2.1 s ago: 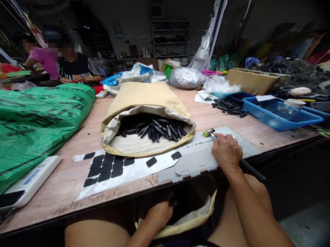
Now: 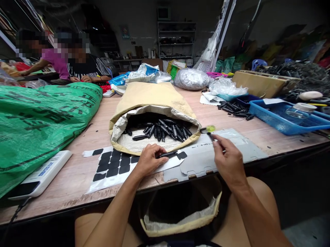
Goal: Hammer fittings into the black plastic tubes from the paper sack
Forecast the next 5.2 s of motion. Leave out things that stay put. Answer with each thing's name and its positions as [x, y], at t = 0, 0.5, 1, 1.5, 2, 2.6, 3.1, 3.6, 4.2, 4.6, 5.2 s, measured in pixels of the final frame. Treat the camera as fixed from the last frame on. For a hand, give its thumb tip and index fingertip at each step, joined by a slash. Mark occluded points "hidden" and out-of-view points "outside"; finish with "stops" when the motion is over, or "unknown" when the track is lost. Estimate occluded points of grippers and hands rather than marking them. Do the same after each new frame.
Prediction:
small mallet with yellow-green tip: [225, 151] [191, 168] [195, 169] [231, 152] [230, 153] [230, 152] [231, 152] [229, 152] [204, 164] [191, 171] [218, 154]
black plastic tube: [166, 154] [163, 154] [165, 155] [166, 153] [168, 155] [178, 199] hidden hidden hidden hidden hidden
black plastic tube: [139, 137] [139, 137] [139, 137] [139, 137] [139, 137] [139, 137] [139, 137] [168, 153] [165, 156] [162, 156] [167, 155]
left hand: [166, 158]/[166, 155] [167, 159]/[165, 156] [166, 158]/[165, 154] [166, 156]/[166, 155] [167, 155]/[167, 160] [180, 210]/[181, 201] [139, 137]/[138, 134] [168, 157]/[168, 155] [166, 159]/[167, 155] stops
right hand: [215, 143]/[211, 136] [180, 158]/[171, 149] [185, 157]/[176, 149] [219, 139]/[217, 136] [218, 141]/[216, 136] [218, 141]/[216, 136] [217, 141]/[216, 136] [217, 141]/[216, 136] [194, 152]/[186, 144] [182, 162]/[171, 153] [207, 144]/[202, 135]

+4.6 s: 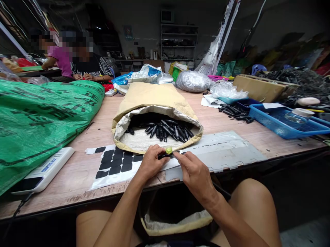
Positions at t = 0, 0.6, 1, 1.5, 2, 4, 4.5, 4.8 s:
small mallet with yellow-green tip: [194, 170] [220, 155] [234, 154] [234, 155] [233, 154] [230, 153] stops
black plastic tube: [164, 155] [169, 154] [169, 154] [172, 155] [175, 205] hidden hidden hidden
bunch of black plastic tubes: [162, 130] [162, 130] [162, 130] [162, 130] [162, 130] [157, 135] [159, 136] [161, 134]
left hand: [168, 158]/[168, 157] [168, 158]/[168, 155] [167, 158]/[168, 154] [172, 160]/[173, 159] [180, 219]/[181, 216] [150, 117]/[144, 123] [156, 122]/[151, 122] [159, 126]/[156, 129]
right hand: [185, 161]/[174, 152] [209, 144]/[205, 135] [221, 142]/[219, 138] [221, 143]/[219, 138] [221, 142]/[219, 138] [218, 142]/[216, 137] stops

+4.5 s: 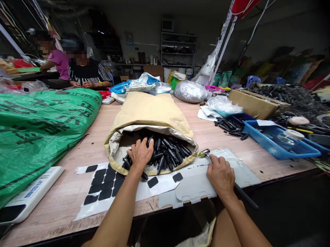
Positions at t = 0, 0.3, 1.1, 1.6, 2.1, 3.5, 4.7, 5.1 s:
small mallet with yellow-green tip: [224, 175] [224, 175] [225, 175] [225, 175] [207, 191] [220, 191] stops
black plastic tube: [143, 175] [142, 175] [141, 174] [153, 179] [159, 186] [160, 186] hidden hidden
left hand: [151, 139]/[147, 138] [154, 147]/[151, 149] [132, 178]/[144, 170] [152, 180]/[154, 175] [160, 187]/[161, 183] [158, 190]/[159, 185] outside [124, 172]/[135, 165]
right hand: [212, 163]/[211, 156] [212, 162]/[211, 156] [212, 162]/[211, 156] [212, 163]/[211, 156] [192, 180]/[189, 168] [207, 175]/[205, 168] stops

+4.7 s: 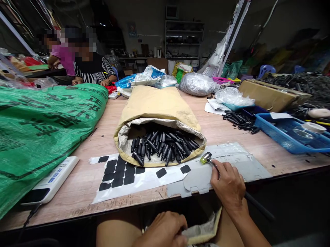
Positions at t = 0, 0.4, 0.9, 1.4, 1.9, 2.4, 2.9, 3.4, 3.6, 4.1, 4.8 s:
small mallet with yellow-green tip: [231, 182] [231, 181] [230, 180] [230, 181] [210, 193] [208, 192] [223, 185] [232, 180] stops
black plastic tube: [138, 159] [139, 159] [146, 165] [172, 175] [172, 175] [173, 174] [172, 175] [172, 175] [177, 184] hidden hidden
left hand: [183, 246]/[189, 237] [133, 162]/[143, 157] [148, 166]/[148, 165] [175, 178]/[174, 171] [173, 177]/[173, 174] [173, 177]/[174, 174] [173, 178]/[174, 174] [175, 176]/[174, 174] [180, 187]/[180, 188] [180, 237]/[184, 226] [168, 160]/[166, 159]
right hand: [216, 167]/[214, 161] [216, 167]/[214, 161] [216, 167]/[214, 161] [217, 167]/[213, 161] [196, 180]/[188, 169] [195, 182]/[185, 169] [210, 173]/[204, 163] [216, 166]/[212, 160] stops

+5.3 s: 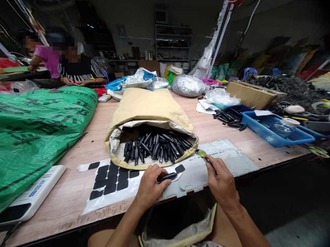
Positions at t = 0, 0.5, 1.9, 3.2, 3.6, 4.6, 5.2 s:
small mallet with yellow-green tip: [222, 176] [197, 189] [227, 178] [227, 177] [226, 177] [199, 193] [198, 189]
black plastic tube: [167, 178] [165, 178] [168, 185] hidden hidden hidden hidden
black plastic tube: [137, 156] [137, 156] [137, 156] [136, 154] [143, 157] [163, 175] [164, 175]
left hand: [168, 179]/[167, 177] [168, 179]/[168, 176] [172, 189]/[171, 186] [138, 156]/[134, 161] [144, 162]/[141, 165] [166, 178]/[166, 174] [166, 178]/[166, 175]
right hand: [208, 165]/[203, 156] [186, 183]/[174, 171] [212, 163]/[209, 157] [211, 163]/[209, 156] [212, 163]/[209, 156] [185, 181]/[176, 172] [184, 178]/[177, 168]

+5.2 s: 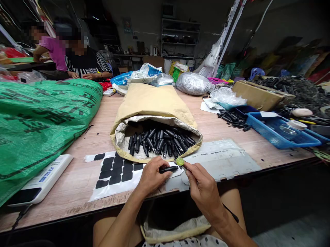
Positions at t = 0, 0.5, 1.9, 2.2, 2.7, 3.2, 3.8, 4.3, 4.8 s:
small mallet with yellow-green tip: [203, 184] [224, 178] [229, 175] [229, 175] [229, 175] [221, 177] [203, 185] [229, 172] [232, 169]
black plastic tube: [133, 148] [133, 148] [132, 147] [131, 147] [170, 168] [171, 169] [170, 168] [172, 170] [179, 178]
left hand: [169, 172]/[169, 169] [168, 173]/[169, 169] [138, 149]/[136, 149] [133, 150]/[129, 152] [169, 171]/[170, 168] [167, 172]/[169, 169] [167, 172]/[169, 169] [167, 173]/[169, 166] [177, 182]/[178, 179]
right hand: [189, 173]/[182, 163] [211, 163]/[207, 157] [214, 160]/[212, 154] [214, 160]/[212, 154] [215, 161]/[211, 154] [207, 162]/[201, 154] [188, 173]/[180, 163] [217, 158]/[212, 151] [218, 156]/[214, 149]

